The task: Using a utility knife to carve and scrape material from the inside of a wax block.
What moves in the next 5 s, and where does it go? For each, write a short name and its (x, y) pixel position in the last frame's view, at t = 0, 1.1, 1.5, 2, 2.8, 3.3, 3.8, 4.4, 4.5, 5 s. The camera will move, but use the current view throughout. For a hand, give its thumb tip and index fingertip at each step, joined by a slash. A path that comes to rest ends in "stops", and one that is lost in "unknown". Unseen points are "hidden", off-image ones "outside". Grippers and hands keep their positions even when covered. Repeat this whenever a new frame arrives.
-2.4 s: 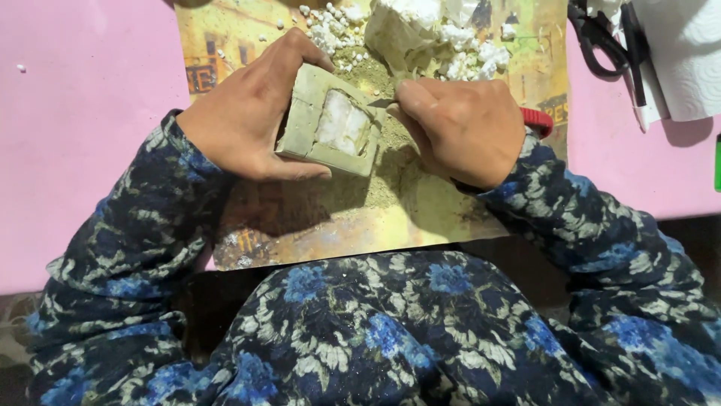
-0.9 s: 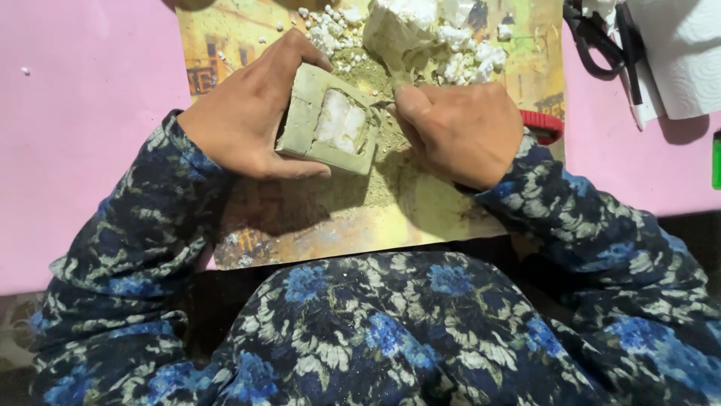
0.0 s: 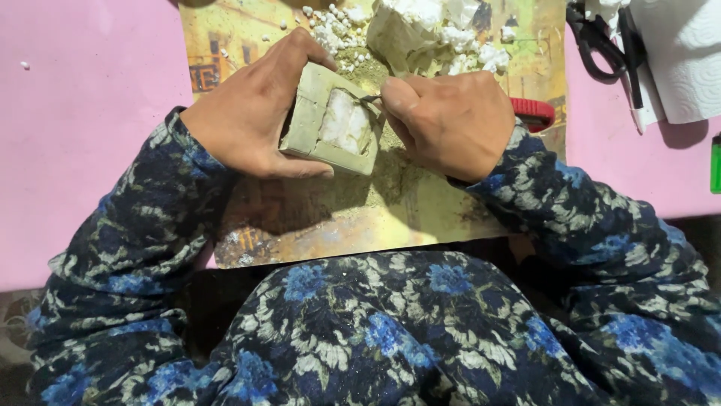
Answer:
red utility knife: (525, 111) (528, 106) (534, 120) (528, 111) (529, 100) (537, 107) (537, 112) (537, 121) (528, 113) (526, 118)
right hand: (385, 107)/(415, 111) (390, 105)/(417, 109) (397, 115)/(426, 120) (390, 110)/(422, 118) (388, 104)/(420, 109) (397, 112)/(429, 116) (397, 113)/(426, 116) (397, 104)/(426, 114) (389, 108)/(421, 115) (386, 114)/(419, 118)

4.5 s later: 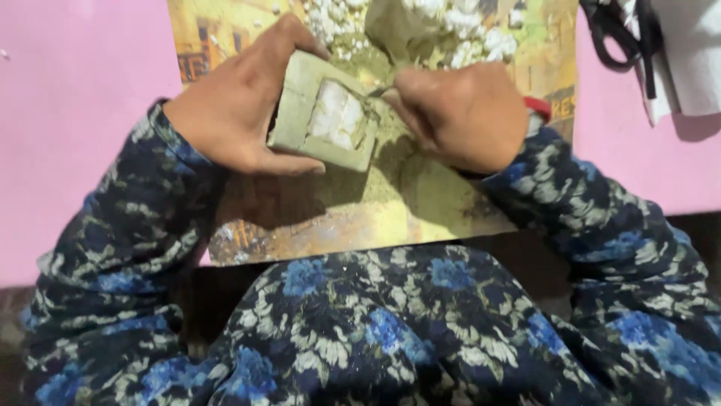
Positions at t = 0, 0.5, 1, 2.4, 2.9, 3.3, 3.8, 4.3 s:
gray-green block with white core: (324, 112) (325, 117) (324, 117) (327, 113) (326, 115) (324, 115) (328, 124) (340, 121)
red utility knife: (534, 107) (531, 113) (547, 125) (388, 103) (389, 102) (541, 152) (389, 96) (375, 98)
left hand: (317, 167)/(320, 57) (319, 166)/(320, 57) (321, 166)/(321, 53) (325, 163)/(326, 52) (322, 163)/(323, 51) (323, 165)/(322, 51) (327, 166)/(316, 62) (355, 159)/(328, 66)
right hand: (387, 103)/(421, 110) (384, 109)/(419, 113) (397, 114)/(427, 115) (390, 107)/(420, 128) (394, 106)/(423, 121) (389, 119)/(421, 132) (398, 104)/(416, 121) (383, 105)/(405, 127)

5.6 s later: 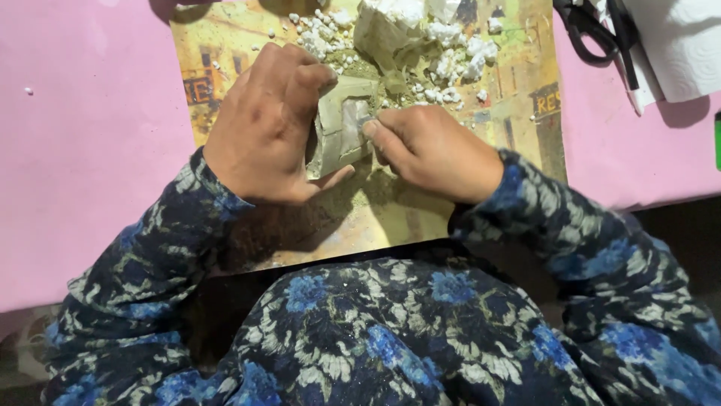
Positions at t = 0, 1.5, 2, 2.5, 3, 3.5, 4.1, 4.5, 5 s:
gray-green block with white core: (342, 126) (315, 107) (316, 97) (322, 105) (322, 117) (324, 100) (317, 111) stops
red utility knife: (367, 120) (484, 97) (465, 159) (401, 80) (487, 108) stops
left hand: (352, 165)/(328, 75) (329, 150)/(305, 47) (331, 141)/(274, 19) (332, 150)/(278, 16) (338, 152)/(311, 55) (331, 147)/(284, 21) (335, 154)/(284, 21) (338, 148)/(278, 29) (335, 146)/(295, 28)
right hand: (368, 132)/(390, 145) (357, 111)/(364, 104) (341, 103)/(361, 106) (409, 80)/(419, 73) (335, 113)/(333, 87) (380, 88)/(391, 91) (336, 109)/(334, 88) (335, 106)/(331, 74) (342, 106)/(334, 74)

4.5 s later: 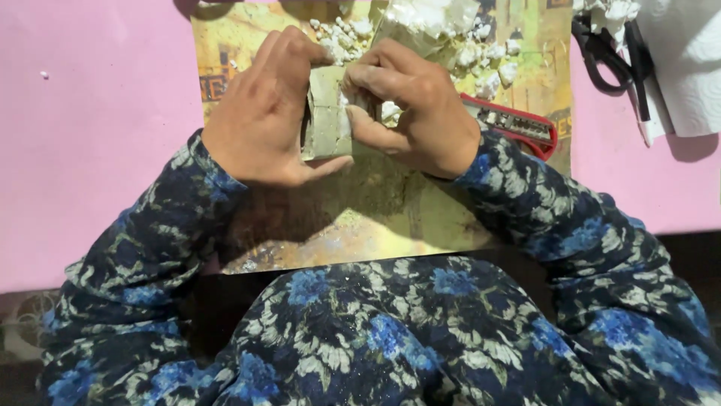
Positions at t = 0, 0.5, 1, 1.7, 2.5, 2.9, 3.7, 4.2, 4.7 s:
gray-green block with white core: (333, 113) (334, 110) (333, 107) (332, 108) (319, 108) (323, 103) (321, 105) (329, 110) (331, 115)
left hand: (350, 152)/(304, 35) (347, 149)/(318, 32) (348, 149)/(307, 15) (333, 154)/(318, 39) (334, 155)/(310, 43) (340, 153)/(292, 15) (343, 153)/(290, 5) (345, 155)/(319, 32) (348, 157)/(324, 28)
right hand: (351, 111)/(349, 79) (357, 111)/(352, 79) (353, 116)/(348, 80) (389, 85)/(395, 80) (338, 134)/(338, 90) (342, 134)/(342, 92) (338, 138)/(350, 109) (346, 130)/(362, 115) (364, 137)/(355, 123)

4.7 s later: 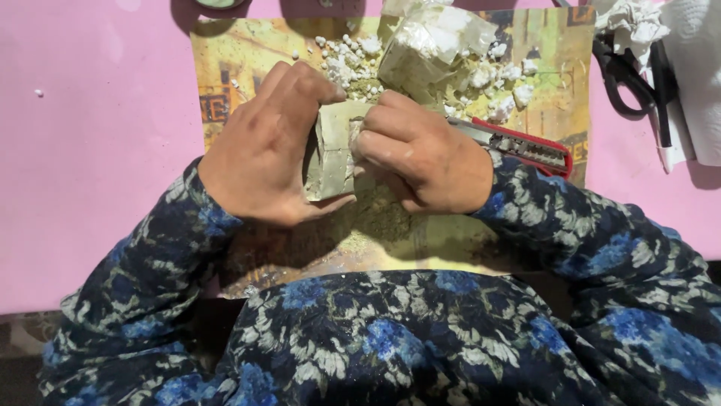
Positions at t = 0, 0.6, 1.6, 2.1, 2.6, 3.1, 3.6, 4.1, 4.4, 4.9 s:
gray-green block with white core: (339, 150) (336, 138) (324, 141) (327, 143) (324, 134) (329, 141) (333, 146) (323, 138) (328, 140) (335, 153)
left hand: (355, 188)/(334, 64) (347, 178)/(310, 50) (337, 186)/(327, 80) (337, 187)/(325, 67) (335, 180)/(307, 57) (340, 186)/(331, 86) (339, 189)/(328, 89) (328, 188)/(315, 73) (338, 185)/(324, 79) (346, 190)/(336, 96)
right hand: (373, 166)/(364, 154) (367, 134)/(370, 131) (346, 155)/(338, 115) (345, 156)/(345, 132) (350, 173)/(337, 130) (357, 165)/(354, 152) (365, 169)/(359, 154) (366, 175)/(340, 138) (356, 167)/(359, 144) (354, 175)/(364, 159)

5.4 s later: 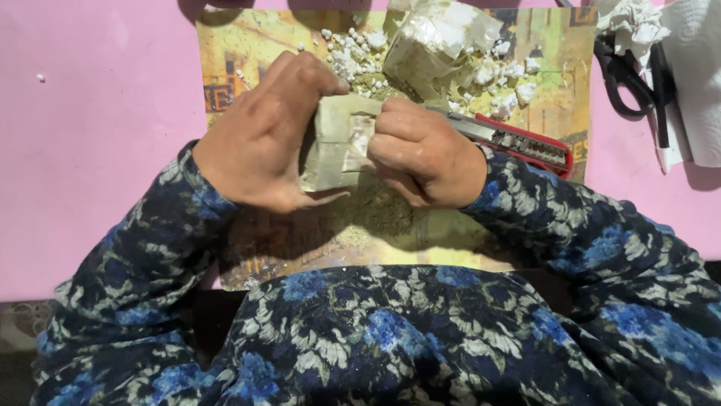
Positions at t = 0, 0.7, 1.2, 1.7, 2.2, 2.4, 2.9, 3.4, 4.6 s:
gray-green block with white core: (340, 143) (323, 125) (324, 127) (328, 135) (333, 137) (335, 143) (334, 140) (332, 142) (343, 144)
left hand: (345, 183)/(338, 93) (316, 178)/(310, 66) (321, 176)/(315, 69) (333, 184)/(324, 79) (328, 186)/(325, 77) (339, 188)/(332, 87) (342, 189)/(333, 84) (347, 190)/(330, 69) (338, 193)/(329, 83)
right hand: (370, 168)/(385, 160) (423, 138)/(439, 126) (377, 154)/(366, 147) (396, 157)/(386, 152) (376, 153)/(386, 155) (375, 158)/(351, 127) (363, 169)/(354, 127) (356, 169)/(358, 132) (382, 170)/(399, 145)

